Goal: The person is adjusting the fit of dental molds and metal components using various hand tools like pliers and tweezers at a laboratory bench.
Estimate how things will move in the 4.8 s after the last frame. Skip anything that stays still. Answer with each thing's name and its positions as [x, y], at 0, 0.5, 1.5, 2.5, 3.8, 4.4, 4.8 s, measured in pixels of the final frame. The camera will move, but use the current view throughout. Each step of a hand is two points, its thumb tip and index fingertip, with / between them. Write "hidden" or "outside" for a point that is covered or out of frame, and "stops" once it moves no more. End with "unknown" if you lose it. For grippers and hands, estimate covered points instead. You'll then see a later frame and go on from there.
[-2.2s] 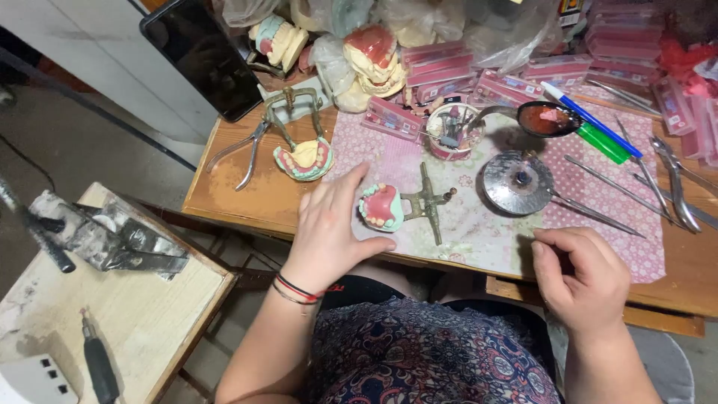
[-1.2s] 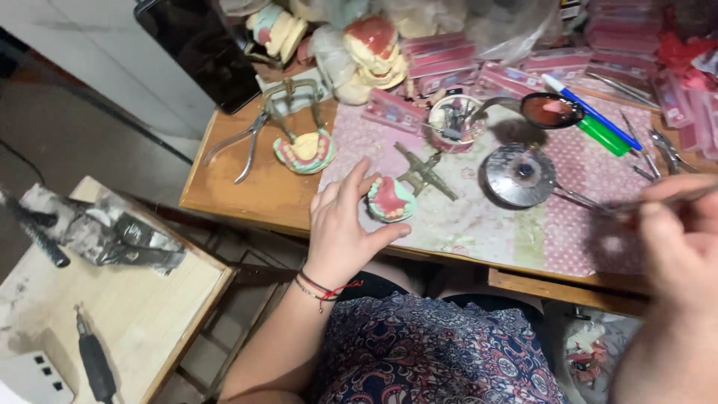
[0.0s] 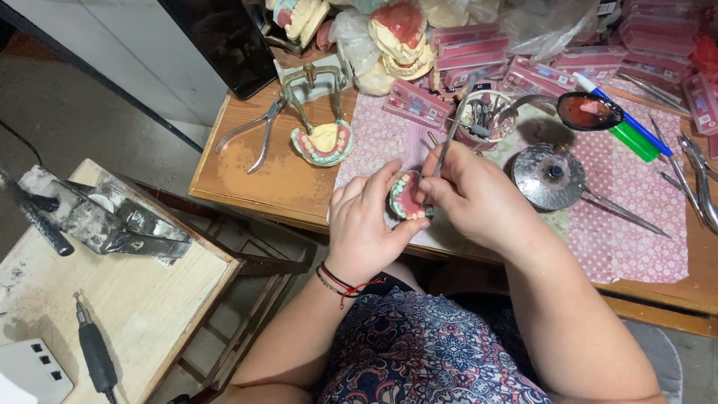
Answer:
green upper denture cast on metal articulator arm: [411, 196] [409, 196] [429, 193] stops
flat steel wax knife: [448, 141] [456, 163] hidden outside stops
slim double-ended steel wax spatula: [624, 212] [624, 212] [624, 212] [636, 240] [608, 184] [640, 220] [601, 268]
left hand: [425, 226]/[396, 162] [424, 225]/[395, 165] [445, 207]/[438, 200] [360, 177]/[350, 165] [506, 144]/[565, 55] [463, 181]/[454, 106] [439, 230]/[437, 185]
right hand: [420, 181]/[424, 174] [425, 195]/[428, 190] [689, 214]/[684, 205] [610, 232]/[652, 213] [550, 205]/[609, 177] [625, 202]/[624, 187] [564, 244]/[573, 244]

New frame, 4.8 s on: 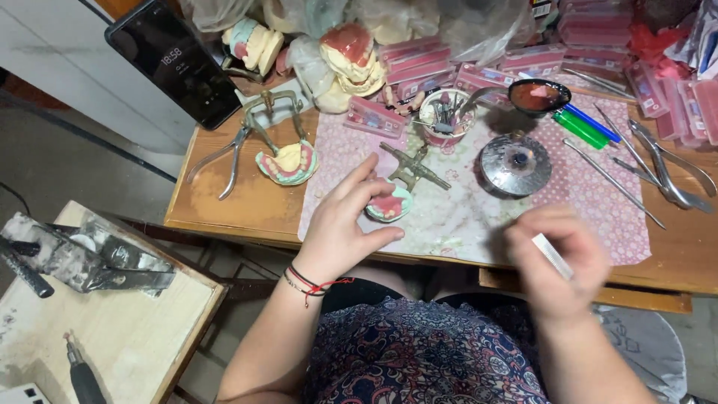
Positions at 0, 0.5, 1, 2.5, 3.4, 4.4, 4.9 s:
slim double-ended steel wax spatula: [551, 255] [446, 267] [446, 265] [451, 262] [428, 256] [431, 257] [408, 233]
left hand: [400, 234]/[392, 191] [399, 221]/[399, 200] stops
right hand: [514, 235]/[522, 234] [419, 249]/[430, 254] [418, 246]/[427, 252] [423, 244]/[431, 252] [413, 246]/[421, 257] [408, 241]/[415, 251] [399, 243]/[408, 251]

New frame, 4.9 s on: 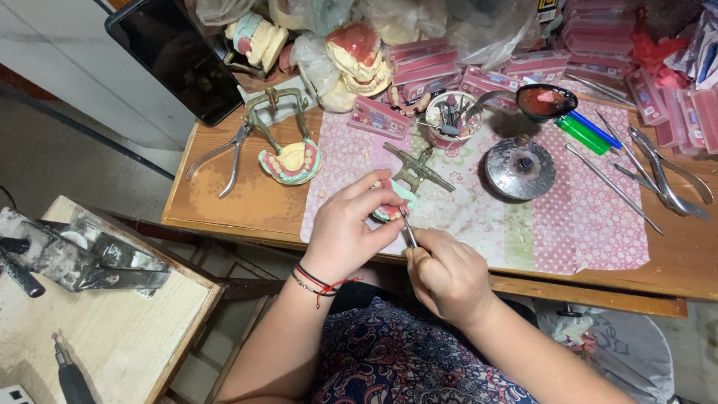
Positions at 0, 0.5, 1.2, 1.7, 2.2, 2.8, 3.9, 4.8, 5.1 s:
slim double-ended steel wax spatula: [412, 237] [415, 236] [436, 268] [416, 238] [414, 233] [444, 228] [597, 207] [622, 90] [642, 145]
left hand: [400, 224]/[403, 203] [399, 223]/[400, 204] [398, 222]/[400, 205] [399, 221]/[400, 205] [399, 221]/[402, 204] [395, 224]/[383, 192] [399, 227]/[379, 192] [398, 236]/[385, 176] [390, 242]/[389, 168]
right hand: [405, 248]/[413, 256] [409, 248]/[415, 253] [418, 256]/[426, 264] [415, 252]/[416, 257] [410, 245]/[411, 252] [408, 214]/[413, 200] [538, 164]/[582, 161] [600, 84]/[627, 75] [675, 146]/[655, 102]

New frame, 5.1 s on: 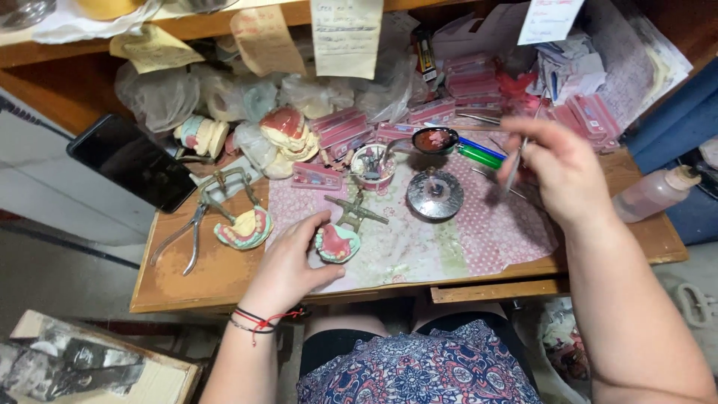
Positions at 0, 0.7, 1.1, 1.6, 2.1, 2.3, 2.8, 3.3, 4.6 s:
green upper denture cast on metal articulator arm: [337, 242] [282, 239] [194, 287] [243, 279] [249, 279] [266, 272] [354, 215] [362, 220] [361, 220]
slim double-ended steel wax spatula: [519, 155] [494, 208] [507, 207] stops
translucent plastic torch bottle: [653, 194] [653, 194] [653, 194] [653, 194] [653, 194] [653, 194] [657, 195] [436, 245] [423, 242]
left hand: [342, 277]/[329, 214] [308, 262]/[281, 214] [230, 300]/[186, 261] [272, 290]/[236, 263] [279, 287]/[240, 261] [296, 284]/[258, 247] [381, 233]/[350, 192] [383, 238]/[353, 195] [380, 240]/[351, 192]
right hand: [528, 152]/[505, 124] [510, 208]/[504, 206] [326, 356]/[311, 305] [317, 305]/[333, 236] [621, 285]/[681, 272] [702, 304]/[707, 320] [631, 204]/[682, 190] [426, 276]/[440, 222] [414, 263]/[429, 219]

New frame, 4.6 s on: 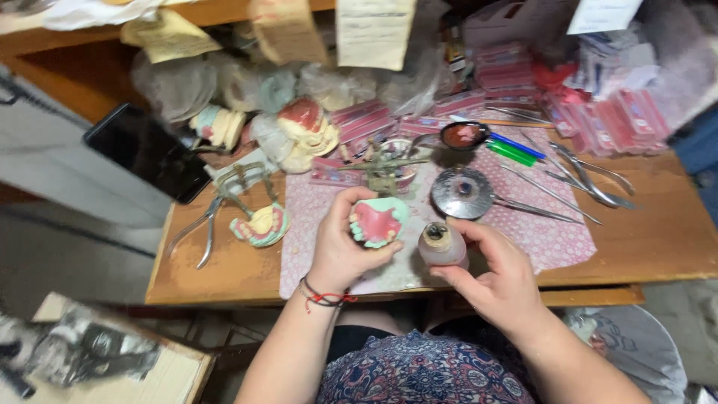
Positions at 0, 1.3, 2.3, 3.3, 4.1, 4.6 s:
flat steel wax knife: [595, 192] [561, 152] [458, 199] [407, 239] [404, 227] [406, 225]
translucent plastic torch bottle: [442, 247] [669, 217] stops
right hand: [433, 269]/[451, 225] [578, 190]/[578, 185] [466, 230]/[450, 203] [419, 242]/[413, 242] [416, 233]/[413, 224] [416, 228]/[415, 222]

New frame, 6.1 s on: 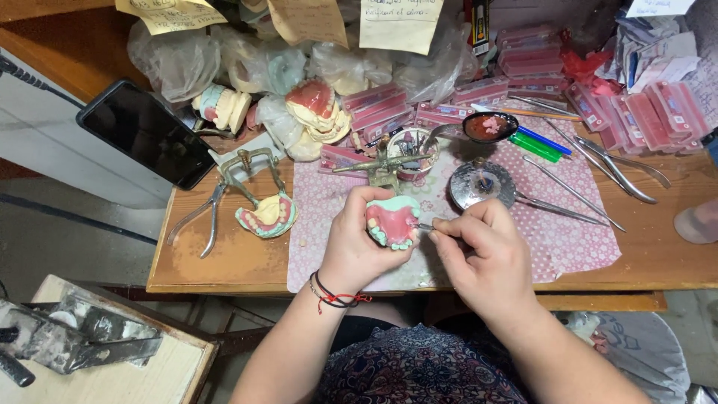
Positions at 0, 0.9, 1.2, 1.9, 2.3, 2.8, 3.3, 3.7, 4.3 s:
green upper denture cast on metal articulator arm: [393, 222] [400, 227] [381, 218] [346, 203] [353, 204] [355, 205] [353, 209] [356, 219] [378, 263]
flat steel wax knife: [430, 228] [439, 220] [473, 218] [631, 245] [601, 239] stops
left hand: [412, 245]/[389, 199] [418, 250]/[387, 205] [403, 242]/[373, 191] [379, 220]/[343, 185] [386, 221]/[346, 179] [387, 224]/[349, 181] [384, 227]/[350, 188] [386, 246]/[355, 195] [390, 292]/[381, 243]
right hand: [439, 231]/[438, 224] [445, 224]/[452, 218] [474, 223]/[482, 208] [529, 239]/[527, 235] [454, 222]/[442, 224] [422, 251]/[424, 260] [693, 296]/outside outside [434, 305]/[441, 254]

